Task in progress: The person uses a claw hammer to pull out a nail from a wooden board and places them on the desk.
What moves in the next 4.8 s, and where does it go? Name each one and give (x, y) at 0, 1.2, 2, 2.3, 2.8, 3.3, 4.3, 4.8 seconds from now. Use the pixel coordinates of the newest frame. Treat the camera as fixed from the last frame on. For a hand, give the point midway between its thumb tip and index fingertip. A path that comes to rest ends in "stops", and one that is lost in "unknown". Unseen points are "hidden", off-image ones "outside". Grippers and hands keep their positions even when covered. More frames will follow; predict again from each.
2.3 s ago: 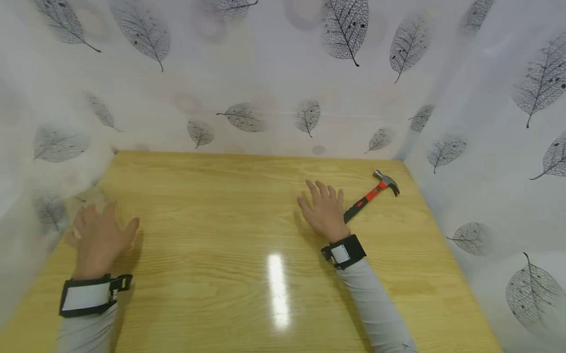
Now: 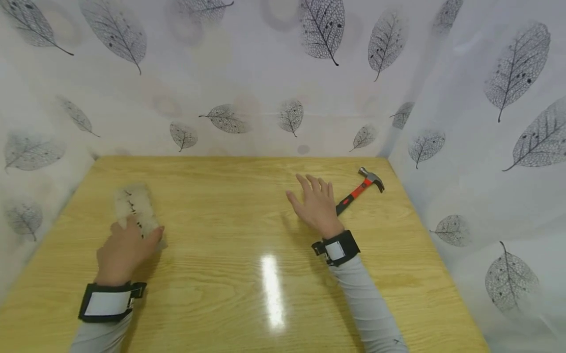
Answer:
wooden board: (139, 218) (213, 206) (243, 208) (252, 208) (262, 210) stops
left hand: (145, 224) (219, 213) (250, 217) (258, 218) (266, 226) (264, 229) (263, 219) (259, 215)
right hand: (292, 184) (300, 180) (300, 181) (299, 181) (299, 182) (305, 184) (339, 205) (333, 216)

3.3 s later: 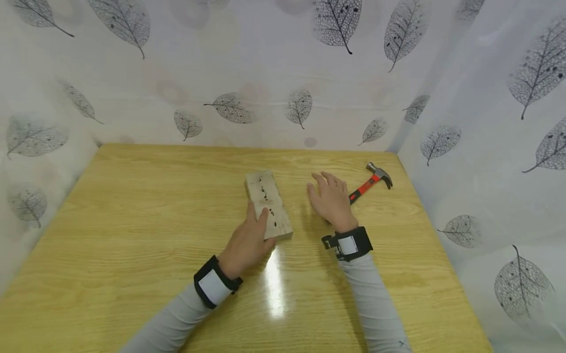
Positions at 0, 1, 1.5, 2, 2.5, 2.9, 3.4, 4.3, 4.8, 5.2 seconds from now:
left hand: (269, 224) (269, 214) (264, 210) (262, 208) (262, 208) (263, 210) (264, 213) stops
right hand: (312, 179) (346, 201) (340, 212) (340, 211) (345, 201) (340, 210) (333, 216) (339, 216) (349, 204) (359, 199)

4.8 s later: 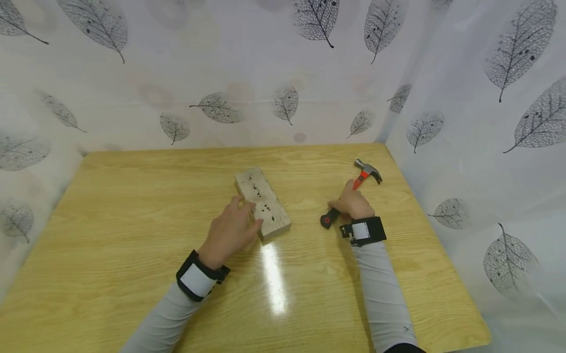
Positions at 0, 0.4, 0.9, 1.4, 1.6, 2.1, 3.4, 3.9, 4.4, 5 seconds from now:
red and black claw hammer: (353, 190) (355, 183) (364, 180) (368, 165) (362, 157) (303, 158) (241, 196) (245, 180) (258, 183) (267, 190)
left hand: (259, 213) (259, 214) (260, 211) (256, 206) (254, 200) (265, 191) (244, 203) (239, 193) (257, 194) (264, 199)
right hand: (340, 197) (349, 191) (367, 193) (372, 184) (368, 176) (325, 178) (262, 197) (281, 138) (285, 155) (299, 163)

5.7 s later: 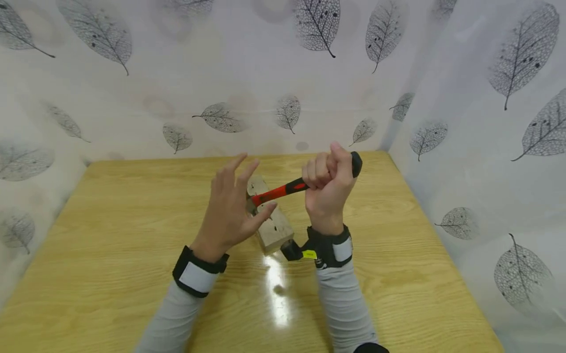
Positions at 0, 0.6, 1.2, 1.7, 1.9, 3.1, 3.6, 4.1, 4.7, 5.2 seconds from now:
red and black claw hammer: (290, 188) (301, 189) (283, 191) (262, 174) (256, 164) (278, 178) (281, 189) (291, 193) (303, 194) (309, 196)
left hand: (266, 182) (256, 205) (254, 206) (255, 206) (258, 209) (255, 206) (254, 206) (253, 201) (266, 202) (266, 201)
right hand: (335, 161) (313, 158) (279, 156) (240, 130) (231, 126) (277, 138) (292, 157) (311, 168) (330, 168) (335, 170)

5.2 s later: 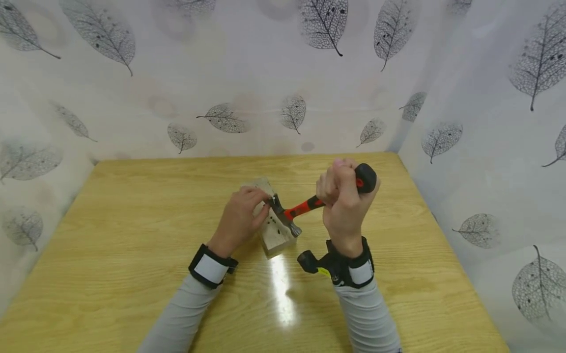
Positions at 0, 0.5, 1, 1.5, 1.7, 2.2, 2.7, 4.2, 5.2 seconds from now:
wooden board: (272, 218) (272, 218) (272, 218) (272, 218) (272, 218) (272, 218) (272, 218) (257, 213) (246, 215)
red and black claw hammer: (313, 203) (310, 206) (308, 207) (301, 207) (301, 207) (302, 209) (300, 207) (274, 188) (246, 164)
small metal nail: (268, 201) (224, 181) (177, 201) (166, 206) (164, 207) stops
left hand: (270, 203) (224, 188) (174, 206) (160, 212) (159, 215) (160, 205) (221, 194) (247, 200) (239, 196)
right hand: (341, 176) (334, 177) (329, 177) (319, 176) (319, 176) (318, 176) (315, 177) (264, 157) (213, 130)

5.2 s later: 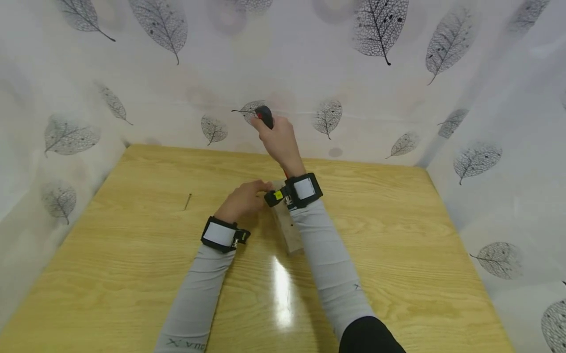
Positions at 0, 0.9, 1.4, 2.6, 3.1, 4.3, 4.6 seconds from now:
red and black claw hammer: (285, 165) (282, 164) (289, 165) (311, 180) (328, 183) (348, 186) (344, 187)
left hand: (267, 195) (267, 194) (269, 193) (269, 194) (270, 191) (297, 197) (293, 192)
right hand: (256, 127) (249, 124) (265, 120) (308, 146) (344, 152) (378, 158) (375, 158)

